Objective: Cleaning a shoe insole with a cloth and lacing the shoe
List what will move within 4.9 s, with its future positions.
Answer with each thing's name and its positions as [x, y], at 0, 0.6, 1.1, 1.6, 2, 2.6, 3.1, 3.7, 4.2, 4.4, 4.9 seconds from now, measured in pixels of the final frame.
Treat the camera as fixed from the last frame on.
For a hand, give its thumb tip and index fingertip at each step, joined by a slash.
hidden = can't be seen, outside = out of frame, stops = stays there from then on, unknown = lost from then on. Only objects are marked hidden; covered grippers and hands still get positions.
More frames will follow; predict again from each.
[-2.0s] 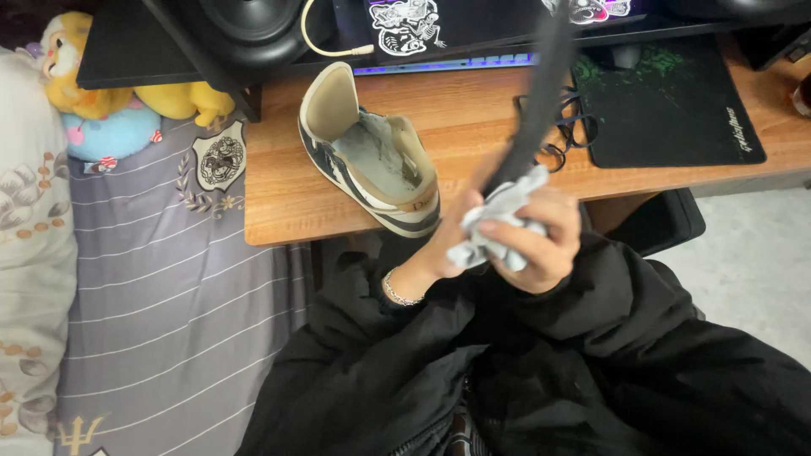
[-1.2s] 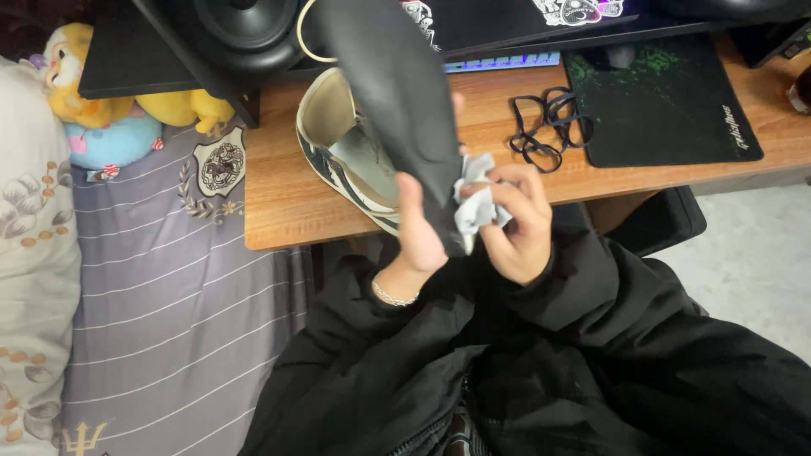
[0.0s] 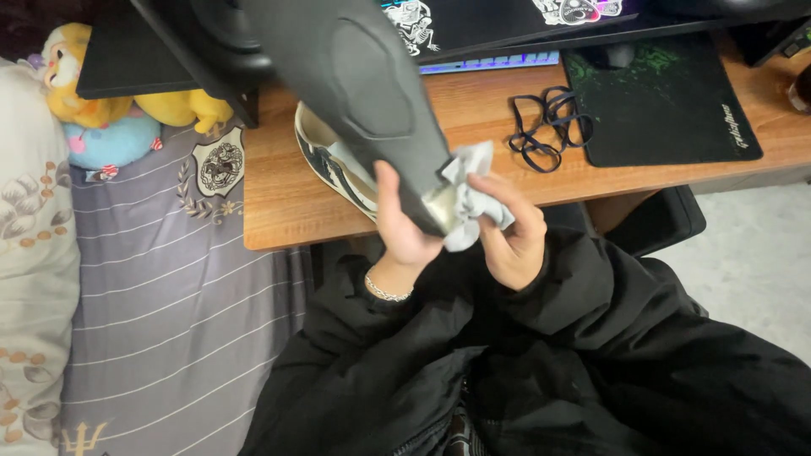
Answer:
olive and black insole: [367, 101] [455, 127] [402, 118] [299, 147] [309, 165] [292, 173] [240, 299] [271, 220] [261, 188] [274, 171] [252, 153]
light grey cleaning cloth: [471, 196] [532, 168] [443, 202] [436, 210] [445, 213] [441, 211] [428, 240] [443, 230] [460, 189] [490, 213] [475, 183]
left hand: [390, 160]/[425, 130] [443, 181]/[469, 166] [393, 171]/[426, 123] [341, 183]/[358, 114] [286, 177]/[312, 115] [327, 213]/[331, 124] [320, 290]/[238, 213] [348, 247]/[315, 152] [273, 223]/[273, 137] [318, 208]/[325, 128] [319, 205]/[325, 116]
right hand: [478, 207]/[473, 178] [536, 193]/[558, 159] [435, 247]/[428, 223] [436, 254]/[415, 245] [450, 245]/[436, 229] [448, 233]/[439, 198] [439, 246]/[424, 208] [452, 290]/[422, 275] [475, 217]/[455, 207] [480, 259]/[497, 181] [489, 204]/[480, 192]

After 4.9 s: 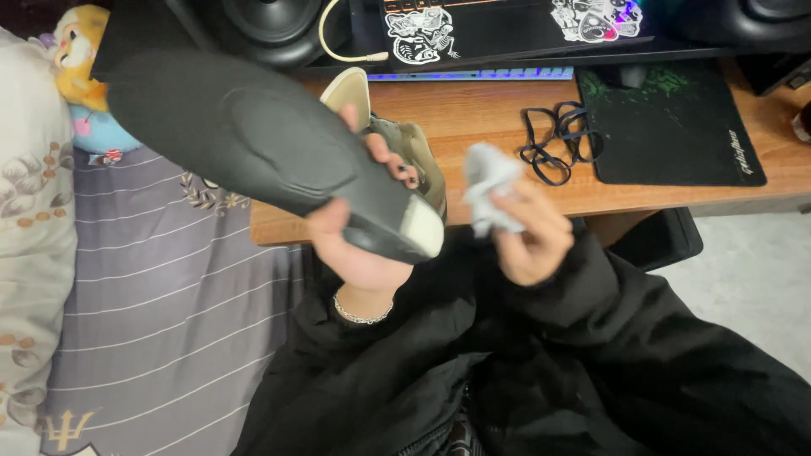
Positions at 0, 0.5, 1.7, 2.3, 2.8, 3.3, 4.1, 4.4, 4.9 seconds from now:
olive and black insole: [279, 146] [308, 148] [599, 117] [626, 199] [499, 141] [500, 103] [509, 157] [469, 121] [469, 121]
light grey cleaning cloth: [490, 190] [438, 233] [561, 211] [630, 119] [666, 121] [594, 165] [572, 203] [541, 147] [542, 188]
left hand: [342, 202]/[351, 114] [311, 187]/[361, 109] [513, 221]/[538, 162] [550, 289]/[549, 192] [520, 231]/[468, 162] [511, 179]/[461, 137] [377, 136]/[325, 124] [357, 106]/[332, 86] [330, 105]/[311, 94]
right hand: [503, 212]/[495, 200] [441, 276]/[424, 279] [530, 250]/[525, 240] [642, 137]/[670, 111] [686, 138]/[711, 119] [619, 168]/[613, 151] [556, 199]/[566, 203] [527, 141]/[533, 135] [570, 132]/[561, 150]

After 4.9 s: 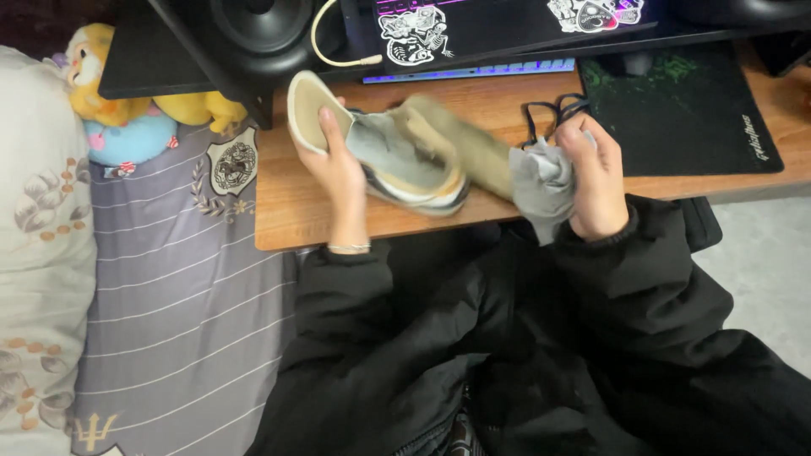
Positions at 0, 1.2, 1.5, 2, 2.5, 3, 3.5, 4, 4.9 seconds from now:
light grey cleaning cloth: [542, 187] [399, 160] [406, 161] [387, 150] [387, 164] [389, 164] [388, 164] [411, 175] [380, 167]
left hand: [328, 113]/[310, 102] [373, 195]/[351, 155] [377, 198]/[358, 155] [382, 195]/[355, 160] [398, 196]/[349, 166] [406, 220]/[358, 164] stops
right hand: [568, 129]/[560, 148] [394, 177]/[393, 185] [381, 171]/[383, 181] [358, 167]/[360, 177] [379, 179]/[382, 188] [395, 191]/[399, 189] [393, 191]/[402, 195] [434, 204]/[438, 204] [377, 191]/[388, 194]

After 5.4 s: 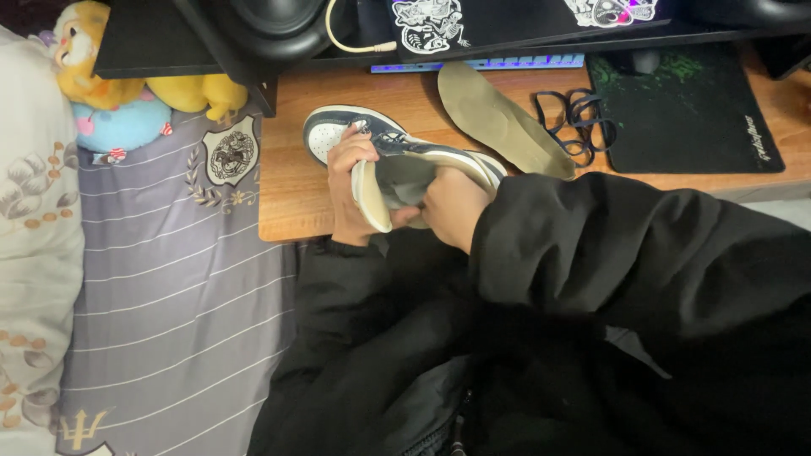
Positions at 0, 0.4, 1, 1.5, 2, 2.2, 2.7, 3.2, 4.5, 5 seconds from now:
light grey cleaning cloth: [390, 169] [391, 176] [393, 189] hidden hidden hidden [390, 190] [385, 181] [393, 196] [392, 193]
left hand: [427, 208]/[373, 157] [423, 207]/[373, 152] [428, 218]/[376, 153] [430, 220]/[376, 155] [432, 220]/[378, 155] [427, 220]/[373, 156] [421, 220]/[370, 157] [425, 221]/[375, 157] [428, 237]/[379, 162] [429, 231]/[380, 162]
right hand: [421, 215]/[433, 211] [410, 192]/[420, 185] [406, 201]/[407, 200] [384, 179]/[379, 163] [377, 173]/[368, 153] [361, 168]/[361, 156] [373, 156]/[373, 163] [391, 155]/[383, 157] [369, 159]/[370, 162] [369, 146]/[365, 153]

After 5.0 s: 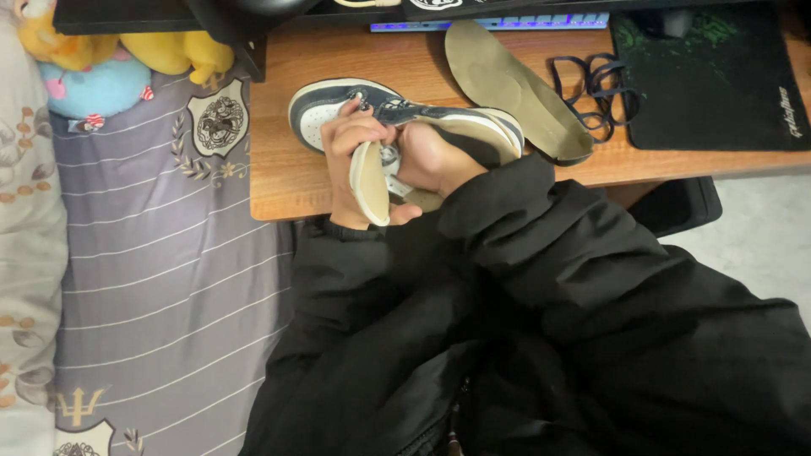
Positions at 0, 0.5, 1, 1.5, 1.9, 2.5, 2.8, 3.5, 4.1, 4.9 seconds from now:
light grey cleaning cloth: [393, 170] [402, 153] [426, 150] [394, 150] hidden hidden hidden [422, 138] [425, 138] hidden
left hand: [434, 218]/[381, 140] [436, 194]/[383, 128] [434, 187]/[385, 121] [433, 194]/[382, 123] [435, 198]/[385, 127] [429, 195]/[381, 123] [431, 194]/[382, 121] stops
right hand: [368, 118]/[364, 125] [400, 146]/[394, 130] [437, 154]/[432, 118] [389, 132]/[385, 119] [378, 141]/[390, 126] [409, 156]/[387, 156] [387, 142]/[378, 146] [440, 187]/[442, 184] [433, 175]/[422, 165] [433, 166]/[439, 161]

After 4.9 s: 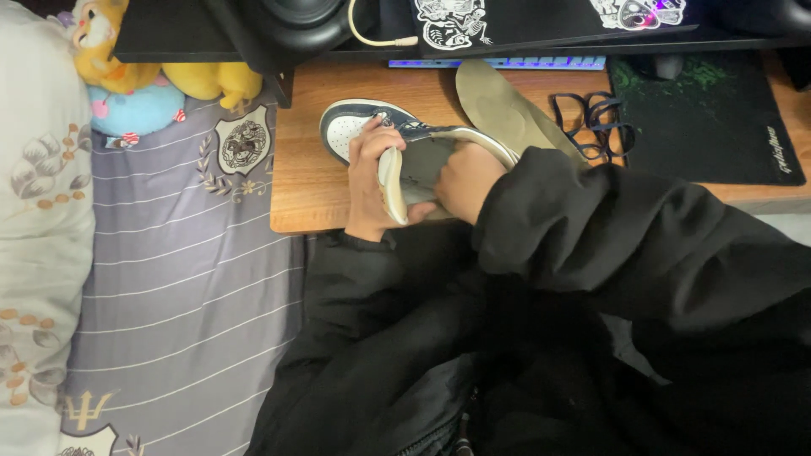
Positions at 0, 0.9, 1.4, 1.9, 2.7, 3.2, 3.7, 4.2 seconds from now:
light grey cleaning cloth: hidden [432, 223] hidden hidden [433, 132] [417, 147] [404, 160] [410, 186]
left hand: [444, 206]/[403, 142] [440, 211]/[398, 143] [442, 207]/[400, 141] [435, 194]/[396, 136] [443, 186]/[403, 131] [439, 195]/[397, 127] [440, 202]/[397, 130] [447, 215]/[403, 128]
right hand: [442, 187]/[448, 183] [444, 228]/[436, 198] [456, 179]/[457, 183] [474, 187]/[482, 195] [451, 129]/[471, 149] [400, 153]/[379, 136] [380, 152]/[363, 134] [403, 159]/[384, 142]

